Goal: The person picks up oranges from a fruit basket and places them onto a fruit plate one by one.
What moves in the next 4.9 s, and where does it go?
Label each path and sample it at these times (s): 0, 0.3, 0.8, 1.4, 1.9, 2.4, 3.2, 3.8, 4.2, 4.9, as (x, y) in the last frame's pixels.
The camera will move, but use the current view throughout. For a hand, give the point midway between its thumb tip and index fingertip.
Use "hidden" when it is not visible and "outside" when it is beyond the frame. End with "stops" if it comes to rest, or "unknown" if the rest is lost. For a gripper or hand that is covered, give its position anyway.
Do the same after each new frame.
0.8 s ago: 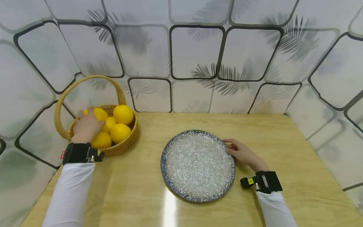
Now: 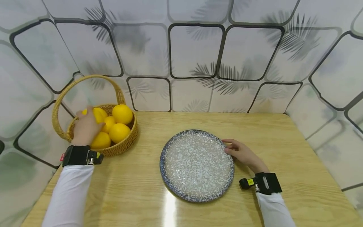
yellow orange: (94, 117) (93, 118) (92, 118) (99, 112) (139, 121) (173, 130) (185, 137) (187, 137) (192, 142) (192, 142)
left hand: (98, 114) (97, 115) (97, 115) (103, 109) (142, 119) (178, 130) (191, 137) (189, 135) (168, 119) (129, 113)

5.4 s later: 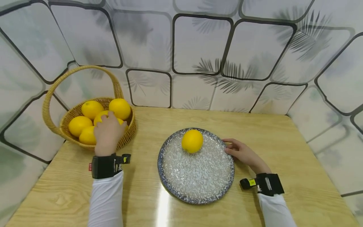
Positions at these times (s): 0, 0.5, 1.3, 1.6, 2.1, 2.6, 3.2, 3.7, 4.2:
yellow orange: (116, 127) (119, 127) (118, 128) (118, 128) (118, 129) (118, 129) (118, 127) (117, 122) (118, 120)

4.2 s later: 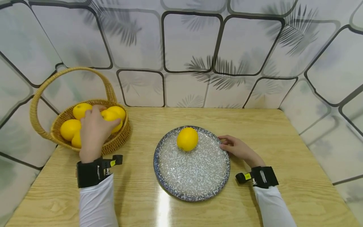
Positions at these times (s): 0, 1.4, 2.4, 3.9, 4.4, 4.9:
yellow orange: (111, 122) (134, 120) (146, 122) (169, 134) (178, 142) (182, 150)
left hand: (113, 114) (136, 112) (149, 115) (173, 128) (183, 137) (188, 145)

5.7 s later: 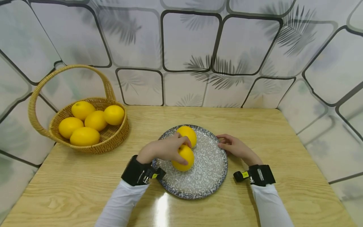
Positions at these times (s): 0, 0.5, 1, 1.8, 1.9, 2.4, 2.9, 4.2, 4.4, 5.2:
yellow orange: (183, 158) (175, 157) (174, 157) (177, 157) (177, 157) (176, 157) (175, 156) stops
left hand: (189, 156) (180, 152) (179, 152) (179, 152) (179, 152) (178, 151) (178, 150) (136, 117) (121, 110) (118, 114)

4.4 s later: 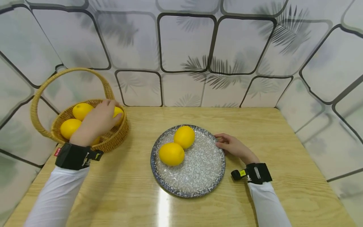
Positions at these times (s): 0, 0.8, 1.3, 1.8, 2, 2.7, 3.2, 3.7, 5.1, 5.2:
yellow orange: (115, 115) (115, 116) (115, 118) (116, 122) (116, 122) (115, 124) (114, 122) (112, 122) (126, 123) (131, 126)
left hand: (120, 110) (117, 115) (119, 118) (121, 119) (121, 120) (120, 120) (116, 121) (113, 121) (129, 124) (134, 125)

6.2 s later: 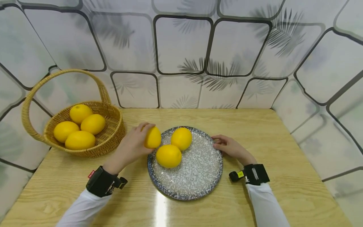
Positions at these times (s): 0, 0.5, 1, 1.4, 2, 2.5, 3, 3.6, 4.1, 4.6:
yellow orange: (151, 137) (155, 139) (158, 141) stops
left hand: (154, 137) (158, 138) (162, 141) (163, 142) (163, 141) (161, 142) (156, 142) (146, 139) (138, 136) (118, 123)

